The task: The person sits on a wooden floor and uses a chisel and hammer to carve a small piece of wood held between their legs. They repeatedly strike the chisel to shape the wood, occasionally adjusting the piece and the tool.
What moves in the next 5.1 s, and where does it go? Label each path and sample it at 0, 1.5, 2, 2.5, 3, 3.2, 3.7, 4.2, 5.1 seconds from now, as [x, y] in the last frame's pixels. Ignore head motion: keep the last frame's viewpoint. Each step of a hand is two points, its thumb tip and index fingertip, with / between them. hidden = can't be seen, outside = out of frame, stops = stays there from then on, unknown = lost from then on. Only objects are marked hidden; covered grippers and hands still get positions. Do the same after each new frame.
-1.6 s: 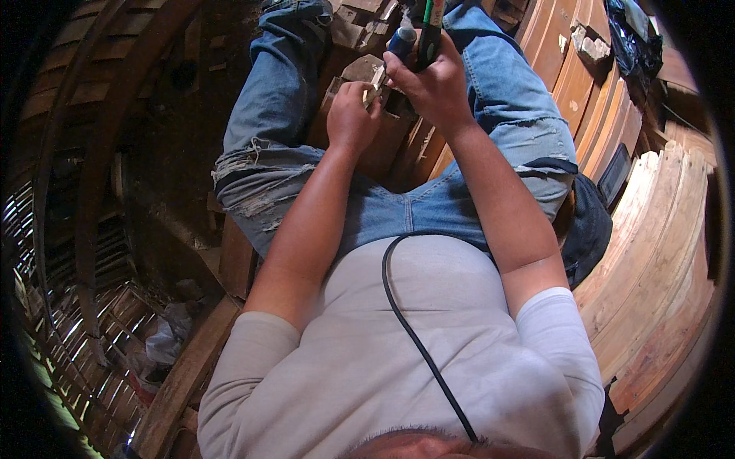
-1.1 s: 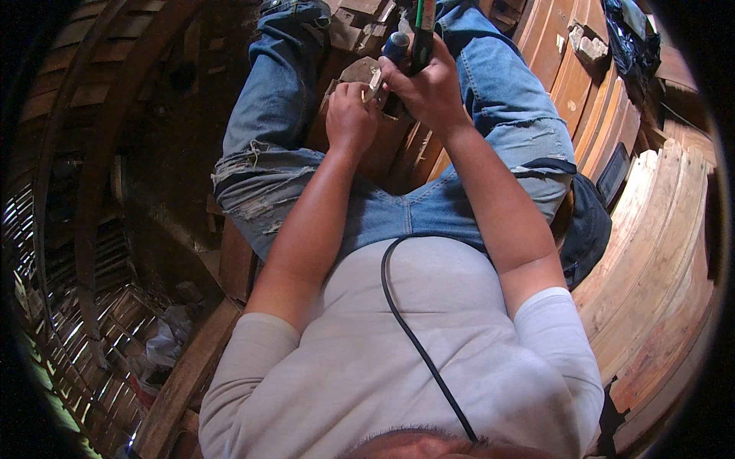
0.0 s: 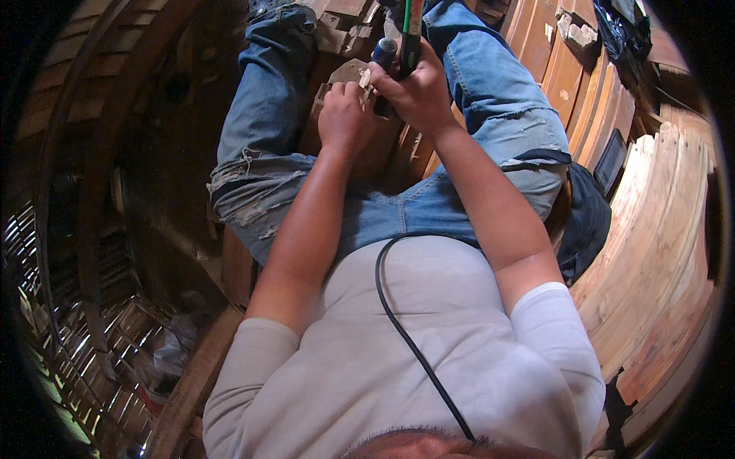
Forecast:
green-handled claw hammer: [411, 25] [435, 15] [415, 16] [408, 17] [409, 17] [407, 17] [403, 16] [392, 12] [406, 16]
blue-handled chisel: [381, 57] [400, 54] [390, 55] [387, 58] [387, 57] [386, 59] [381, 57] [374, 55] [384, 57]
small pale wood piece: [365, 84] [356, 94] [347, 102] [349, 100] [349, 100] [349, 101] [348, 102] hidden hidden
left hand: [366, 101]/[357, 93] [358, 103]/[345, 92] [358, 100]/[347, 91] [360, 100]/[349, 91] [361, 101]/[351, 90] [362, 98]/[351, 90] [359, 100]/[350, 91] [359, 94]/[345, 82] [357, 97]/[347, 93]
right hand: [371, 71]/[387, 53] [391, 65]/[404, 49] [382, 71]/[397, 50] [380, 74]/[393, 52] [383, 74]/[394, 53] [383, 72]/[391, 51] [380, 74]/[387, 53] [372, 74]/[385, 51] [382, 72]/[388, 51]

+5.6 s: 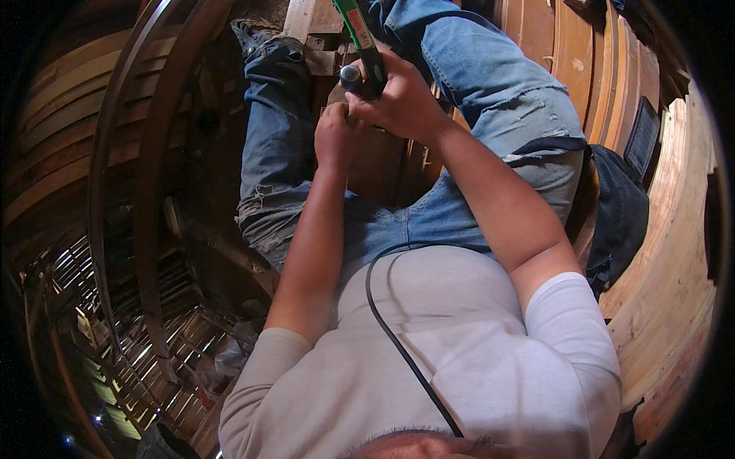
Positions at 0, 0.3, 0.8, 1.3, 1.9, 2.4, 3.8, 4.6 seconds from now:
green-handled claw hammer: [359, 30] [360, 29] [378, 21] [395, 18] [376, 34] [375, 37] [403, 13] [410, 34]
blue-handled chisel: [351, 80] [351, 78] [361, 67] [372, 64] [363, 87] [361, 90] [372, 64] [376, 52]
small pale wood piece: hidden hidden [344, 111] [343, 121] [342, 141] [344, 145] [343, 142] [403, 147]
left hand: [363, 116]/[348, 111] [364, 115]/[349, 110] [345, 104]/[336, 104] [341, 124]/[335, 115] [339, 145]/[331, 136] [337, 153]/[333, 144] [343, 156]/[333, 145] [401, 157]/[391, 151]
right hand: [351, 97]/[355, 70] [352, 95]/[355, 69] [358, 83]/[362, 58] [366, 78]/[372, 58] [361, 97]/[364, 74] [359, 98]/[362, 78] [375, 64]/[379, 50] [376, 53]/[382, 42]

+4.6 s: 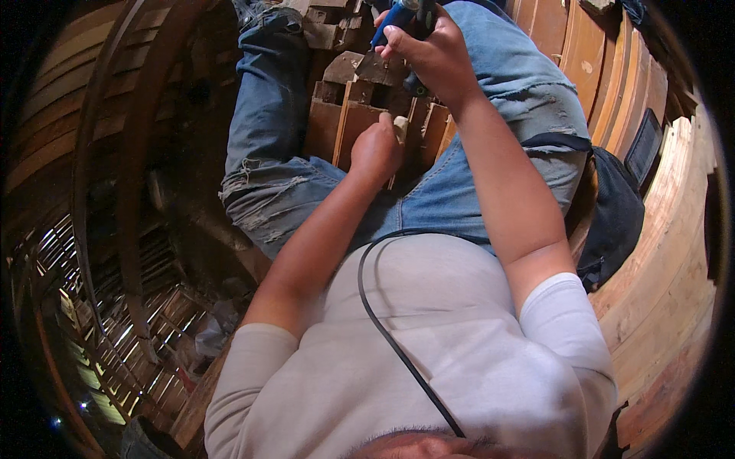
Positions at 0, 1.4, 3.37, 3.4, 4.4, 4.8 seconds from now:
green-handled claw hammer: [426, 11] [434, 40] [494, 1] [497, 1] outside [500, 7]
blue-handled chisel: [388, 25] [415, 99] [446, 45] [449, 42] [444, 41] [446, 55]
small pale wood piece: [400, 129] [404, 127] [343, 26] [343, 27] [324, 60] hidden
left hand: [397, 139]/[387, 131] [399, 155]/[399, 157] [344, 45]/[331, 42] [344, 46]/[330, 42] [339, 84]/[337, 79] [357, 88]/[350, 88]
right hand: [388, 26]/[395, 16] [417, 109]/[421, 86] [455, 44]/[452, 34] [457, 44]/[453, 33] [441, 41]/[437, 32] [449, 52]/[440, 41]

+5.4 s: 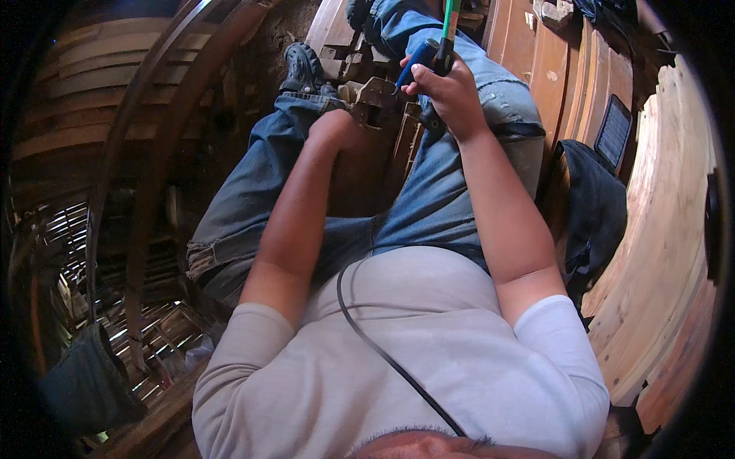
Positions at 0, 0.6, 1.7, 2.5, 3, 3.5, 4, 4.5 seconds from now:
green-handled claw hammer: [450, 25] [455, 28] [452, 26] [488, 23] [459, 21] [454, 22] stops
blue-handled chisel: [411, 71] [418, 75] [406, 83] [438, 62] [425, 69] [422, 70] stops
small pale wood piece: hidden hidden hidden [327, 61] [371, 81] [357, 97] [337, 112] [344, 108]
left hand: [360, 129]/[349, 128] [309, 99]/[299, 97] [339, 90]/[329, 87] [329, 64]/[322, 60] [370, 88]/[368, 85] [350, 108]/[348, 94] [334, 120]/[340, 104] [344, 120]/[347, 101]
right hand: [417, 65]/[413, 60] [422, 71]/[419, 65] [412, 75]/[413, 65] [444, 57]/[439, 53] [431, 59]/[433, 56] stops

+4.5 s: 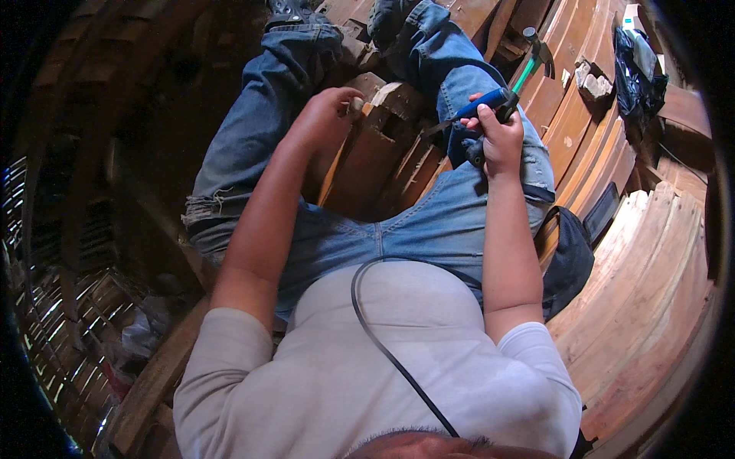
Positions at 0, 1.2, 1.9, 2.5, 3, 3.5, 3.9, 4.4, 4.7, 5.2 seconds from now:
green-handled claw hammer: [521, 80] [514, 82] [338, 25] [444, 68] [447, 99] [435, 93] [440, 79] [453, 40] outside hidden
blue-handled chisel: [470, 110] [466, 116] [333, 44] [315, 62] [290, 100] [294, 82] [304, 74] [311, 71] [311, 70] [308, 64]
left hand: [352, 120]/[361, 98] [356, 115]/[358, 94] [351, 72]/[350, 57] [330, 68]/[328, 62] [304, 99]/[304, 92] [298, 82]/[300, 82] [308, 70]/[305, 85] [319, 71]/[309, 86] [316, 72]/[313, 72] [323, 66]/[315, 72]
right hand: [481, 104]/[483, 99] [477, 110]/[482, 102] [314, 53]/[326, 36] [439, 105]/[443, 104] [442, 131]/[445, 134] [431, 125]/[435, 126] [439, 111]/[444, 113] [463, 82]/[472, 76] outside outside

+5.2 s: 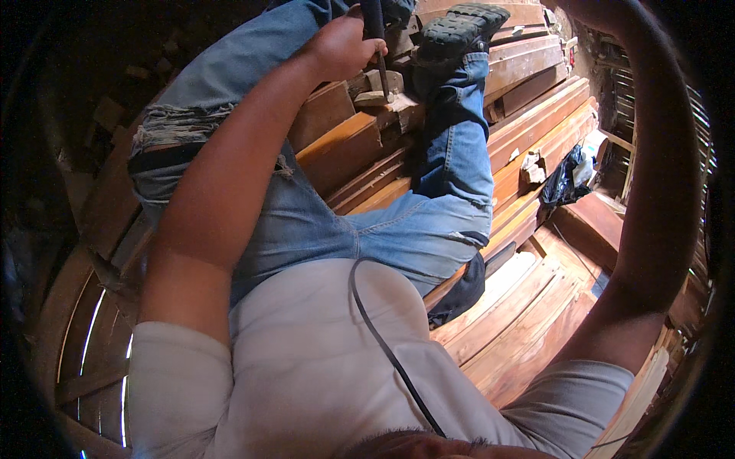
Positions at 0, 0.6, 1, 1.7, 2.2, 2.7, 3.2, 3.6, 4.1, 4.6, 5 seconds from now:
blue-handled chisel: [376, 32] [376, 33] [369, 32] [366, 31] [390, 38] [381, 38] [385, 42] [378, 41] stops
left hand: [392, 48]/[370, 42] [384, 49]/[373, 39] [383, 48]/[358, 38] [382, 47]/[364, 40] [399, 58]/[386, 36] [397, 56]/[379, 26] [398, 60]/[381, 33] [392, 56]/[376, 32] stops
right hand: outside outside outside outside outside outside outside outside outside [533, 3]/outside outside

